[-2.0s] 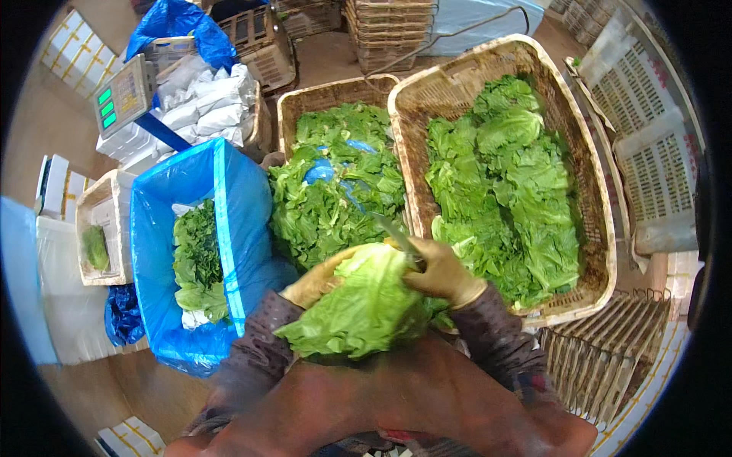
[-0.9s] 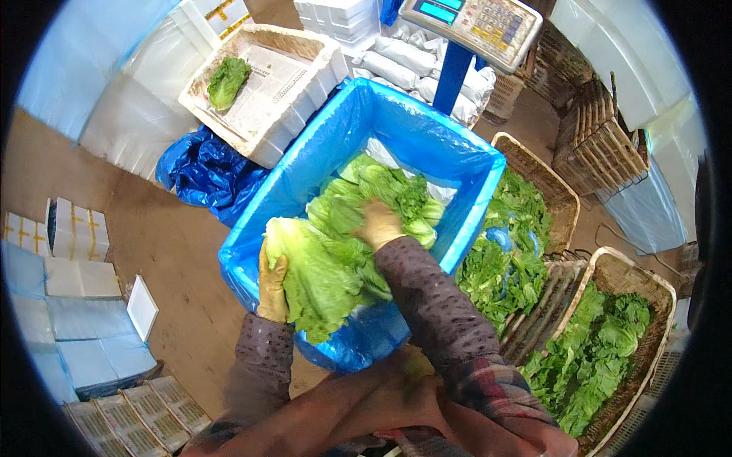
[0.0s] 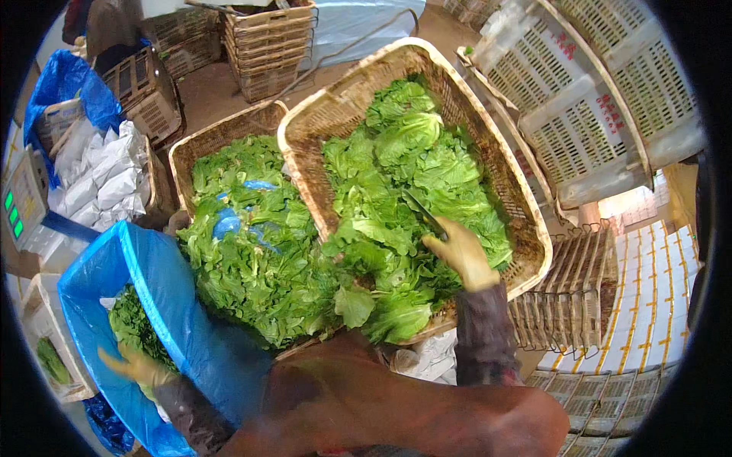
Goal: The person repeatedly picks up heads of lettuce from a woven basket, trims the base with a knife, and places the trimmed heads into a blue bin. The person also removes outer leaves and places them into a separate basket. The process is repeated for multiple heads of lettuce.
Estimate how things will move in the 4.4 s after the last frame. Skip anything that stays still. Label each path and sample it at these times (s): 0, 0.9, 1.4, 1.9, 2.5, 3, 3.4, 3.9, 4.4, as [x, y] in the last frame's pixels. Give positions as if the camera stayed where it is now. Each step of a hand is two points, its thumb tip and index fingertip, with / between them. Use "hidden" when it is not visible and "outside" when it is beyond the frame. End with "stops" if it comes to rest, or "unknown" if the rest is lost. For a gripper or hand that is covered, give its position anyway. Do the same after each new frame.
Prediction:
steel knife: [427, 217] [486, 206] [255, 316] [302, 280] [334, 260] [296, 304] [269, 309] [291, 264] hidden
green lettuce head: [146, 360] [158, 384] stops
small green lettuce head: [409, 268] [415, 230] [264, 332] [275, 351] [327, 333] [331, 356] [308, 354] [105, 310] [100, 299]
left hand: [118, 342]/[101, 343] [317, 283]/[276, 222] [269, 347]/[222, 305] [283, 362]/[238, 323] [319, 324]/[300, 292] [297, 357]/[300, 352] [293, 351]/[253, 310] [88, 312]/[92, 303] [111, 298]/[96, 289]
right hand: [421, 236]/[430, 217] [443, 233]/[447, 228] [292, 312]/[284, 306] [316, 286]/[325, 284] [334, 297]/[326, 279] [308, 329]/[310, 325] [286, 329]/[276, 313] [293, 282]/[294, 251] [406, 276]/[419, 242]

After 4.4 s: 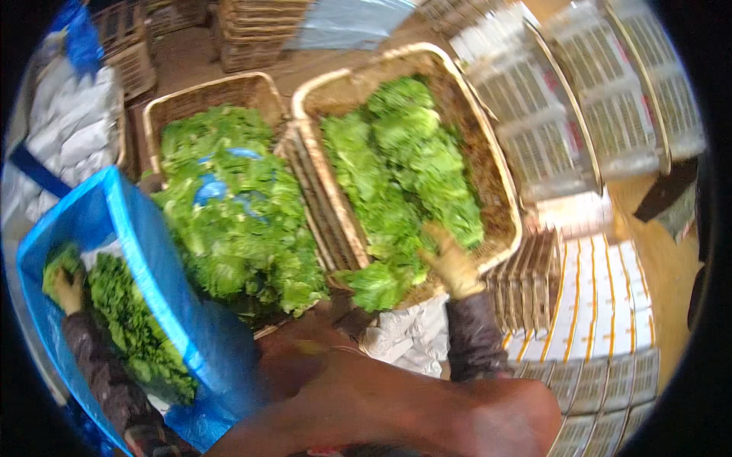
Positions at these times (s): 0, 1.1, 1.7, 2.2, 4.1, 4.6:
steel knife: hidden [397, 258] [365, 239] [322, 260] [310, 218] [134, 210]
green lettuce head: [403, 254] [350, 220] [269, 296] [292, 331] [282, 305] [169, 362]
left hand: [77, 268]/[60, 256] [336, 261]/[311, 220] [276, 318]/[226, 259] [278, 352]/[247, 319] [267, 310]/[252, 261] [150, 378]/[126, 300]
right hand: [416, 250]/[426, 223] [403, 278]/[391, 248] [340, 253]/[330, 229] [327, 285]/[321, 267] [320, 244]/[304, 215] [155, 271]/[156, 256]

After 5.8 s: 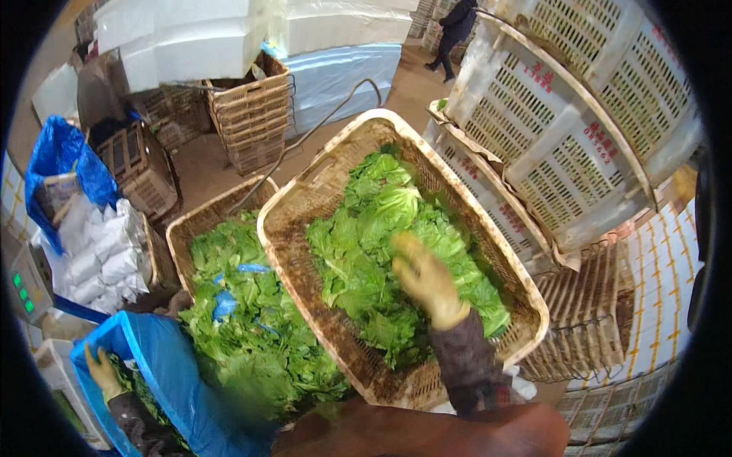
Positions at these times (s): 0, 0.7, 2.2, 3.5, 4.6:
steel knife: hidden [357, 216] [342, 354] hidden hidden
green lettuce head: [383, 274] [337, 252] [327, 418] [143, 408] [142, 427]
green lettuce head: [387, 194] [387, 194] [387, 194] hidden [326, 182]
left hand: [97, 345]/[86, 338] [346, 279]/[316, 248] [254, 407]/[242, 379] [146, 410]/[130, 422] [206, 423]/[177, 409]
right hand: [395, 264]/[396, 239] [352, 237]/[350, 221] [325, 378]/[321, 375] [151, 381]/[127, 368] [344, 210]/[340, 192]

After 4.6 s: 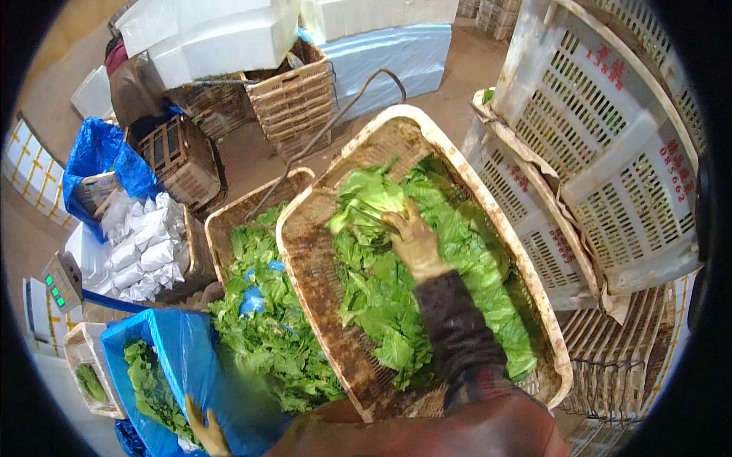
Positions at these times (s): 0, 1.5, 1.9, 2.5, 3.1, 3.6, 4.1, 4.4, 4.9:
steel knife: hidden [326, 389] [286, 390] [231, 374] hidden hidden hidden [342, 213] [237, 402]
green lettuce head: [368, 203] [301, 439] [309, 437] [264, 436] [100, 402] [103, 404] stops
green lettuce head: hidden hidden hidden hidden hidden [400, 200] [432, 228] [338, 269] [238, 422]
left hand: [210, 412]/[187, 395] [284, 429]/[289, 395] [245, 431]/[287, 410] [249, 440]/[238, 395] [123, 399]/[126, 390] [312, 314]/[320, 285] [408, 227]/[408, 195] [324, 264]/[315, 246] [221, 420]/[221, 384]
right hand: [390, 232]/[387, 213] [318, 414]/[315, 402] [292, 412]/[285, 379] [236, 391]/[239, 382] [338, 417]/[325, 405] [420, 201]/[435, 193] [386, 242]/[408, 206] [346, 242]/[347, 228] [256, 397]/[242, 386]

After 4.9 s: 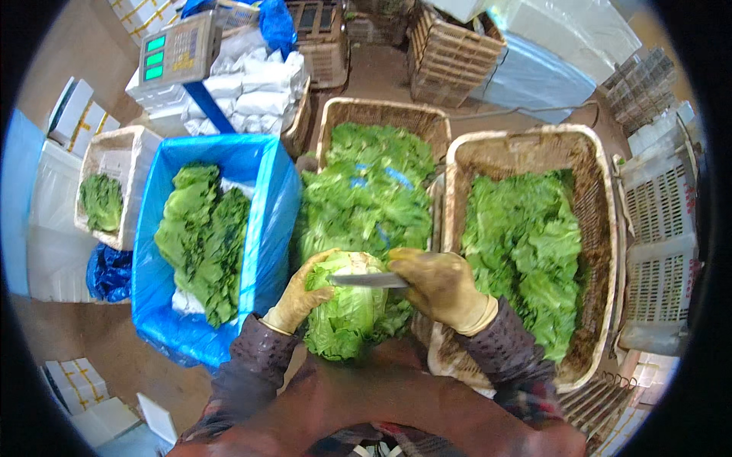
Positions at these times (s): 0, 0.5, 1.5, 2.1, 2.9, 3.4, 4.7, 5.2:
steel knife: [371, 280] [358, 305] [458, 210] [469, 279] [352, 256] [261, 241] hidden hidden
green lettuce head: [344, 303] [331, 339] [361, 310] [401, 339] [303, 336] [237, 336] [176, 281] [178, 284]
green lettuce head: hidden hidden hidden hidden hidden hidden [501, 218] [528, 208]
left hand: [339, 293]/[342, 251] [318, 316]/[323, 298] [375, 270]/[393, 251] [408, 313]/[403, 268] [314, 323]/[345, 311] [219, 292]/[210, 282] [179, 272]/[164, 267] [479, 229]/[481, 177]
right hand: [403, 284]/[397, 266] [360, 324]/[363, 287] [450, 226]/[460, 208] [463, 295]/[441, 286] [356, 297]/[365, 292] [260, 263]/[252, 256] [247, 300]/[230, 285] [529, 207]/[542, 198]

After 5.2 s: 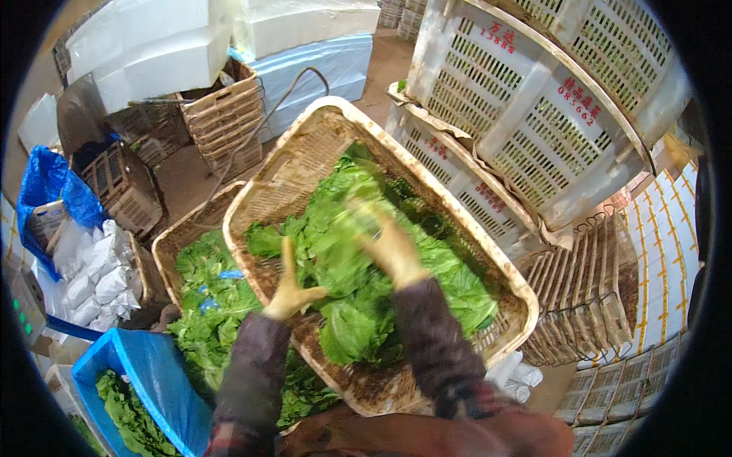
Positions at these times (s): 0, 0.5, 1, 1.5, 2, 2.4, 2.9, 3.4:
steel knife: hidden [261, 325] [234, 357] [221, 383] [295, 326] [275, 351] [249, 383] [225, 412]
green lettuce head: [341, 242] [229, 345] outside outside [267, 402] [233, 361] hidden hidden
green lettuce head: hidden hidden hidden hidden [433, 324] [428, 306] [343, 324] [245, 435]
left hand: [322, 286]/[286, 240] [262, 362]/[203, 306] outside/[179, 414] [213, 431]/[226, 396] [226, 394]/[243, 383] [421, 285]/[408, 237] [321, 376]/[281, 299] [237, 444]/[204, 399]
right hand: [352, 232]/[367, 206] [251, 346]/[265, 319] [249, 374]/[249, 358] [249, 411]/[231, 395] [290, 344]/[295, 309] [447, 259]/[462, 256] [355, 336]/[351, 265] [252, 401]/[238, 398]

